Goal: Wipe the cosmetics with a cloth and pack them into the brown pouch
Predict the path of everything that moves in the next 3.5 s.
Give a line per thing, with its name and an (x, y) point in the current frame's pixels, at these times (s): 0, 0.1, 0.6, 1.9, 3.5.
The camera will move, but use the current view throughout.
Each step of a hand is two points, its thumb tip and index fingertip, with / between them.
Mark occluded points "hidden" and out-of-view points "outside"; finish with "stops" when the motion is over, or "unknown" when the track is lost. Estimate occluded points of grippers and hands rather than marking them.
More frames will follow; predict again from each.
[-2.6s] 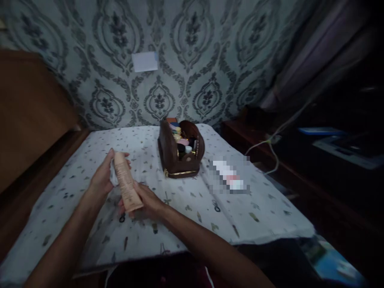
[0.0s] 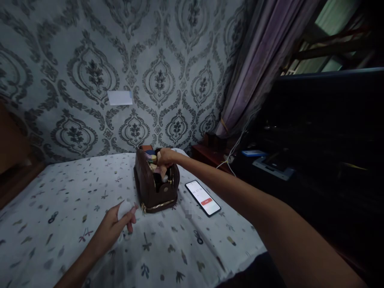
white wiping cloth: (125, 211) (125, 214) (127, 219) (117, 217) (116, 222)
left hand: (137, 205)/(134, 222) (137, 207)/(134, 223) (141, 212)/(137, 225) (130, 209)/(128, 222) (131, 212)/(126, 226)

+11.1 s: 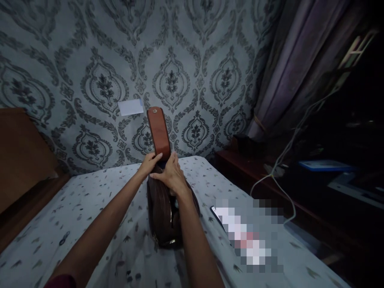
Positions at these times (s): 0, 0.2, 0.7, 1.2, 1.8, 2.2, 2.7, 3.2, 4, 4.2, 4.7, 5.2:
brown leather pouch: (169, 206) (169, 206) (169, 206) (173, 204) (173, 204) (171, 204) (170, 203) (167, 202) (169, 200) stops
left hand: (165, 154)/(163, 157) (166, 157)/(166, 157) (165, 161)/(167, 159) (165, 167)/(169, 160) (167, 178)/(174, 171) (163, 188)/(174, 179) (182, 219)/(177, 187) (177, 227)/(169, 185) (159, 171)/(156, 160) (159, 172)/(155, 161) (159, 170)/(154, 163) (157, 167)/(157, 161)
right hand: (151, 176)/(172, 151) (152, 175)/(174, 147) (154, 178)/(168, 148) (170, 173)/(168, 158) (175, 175)/(167, 165) (177, 175)/(169, 169) (179, 181)/(175, 171) (165, 209)/(178, 184) (173, 202)/(180, 182) (178, 178)/(179, 168) unknown

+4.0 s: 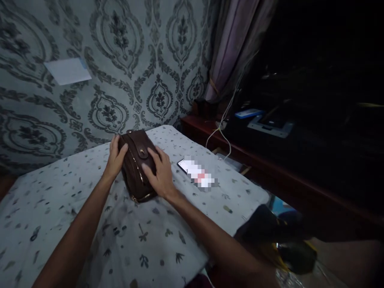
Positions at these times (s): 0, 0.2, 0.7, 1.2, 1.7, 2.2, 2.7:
left hand: (126, 143)/(121, 133) (126, 143)/(120, 135) (126, 142)/(120, 137) (124, 140)/(123, 135) (130, 142)/(122, 134) (133, 150)/(122, 140) (148, 176)/(131, 151)
right hand: (142, 164)/(147, 147) (144, 144)/(145, 136) unknown

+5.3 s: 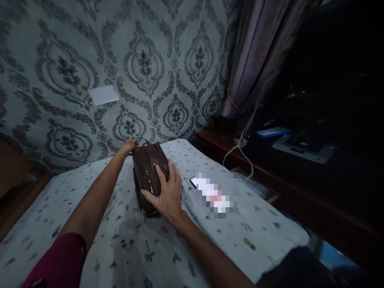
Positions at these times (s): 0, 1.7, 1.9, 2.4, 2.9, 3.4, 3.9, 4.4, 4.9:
left hand: (140, 143)/(138, 143) (152, 138)/(150, 138) (152, 139)/(150, 139) (152, 139)/(149, 138) (151, 136)/(149, 136) (145, 143)/(142, 144) (141, 140)/(138, 141) (136, 142)/(138, 143) (152, 138)/(150, 140)
right hand: (142, 189)/(155, 165) (143, 184)/(155, 161) (139, 169)/(154, 150) (136, 163)/(150, 147) (134, 162)/(150, 148) (135, 162)/(149, 147) (135, 162)/(144, 149) stops

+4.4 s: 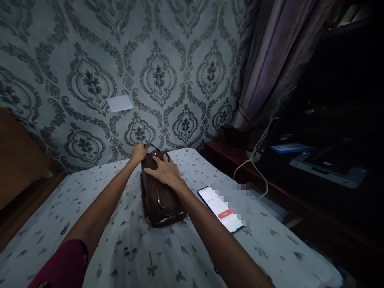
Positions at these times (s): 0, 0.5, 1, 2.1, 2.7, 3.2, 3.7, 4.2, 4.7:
left hand: (146, 148)/(147, 150) (161, 146)/(159, 148) (160, 145)/(158, 147) (147, 150)/(147, 152) (149, 149)/(149, 150) (162, 149)/(159, 148) stops
right hand: (144, 169)/(154, 156) (144, 169)/(153, 157) (145, 168)/(153, 158) (145, 181)/(153, 164) (144, 181)/(153, 164) (144, 188)/(153, 167) (142, 185)/(152, 166) (146, 189)/(156, 168) (149, 189)/(157, 169)

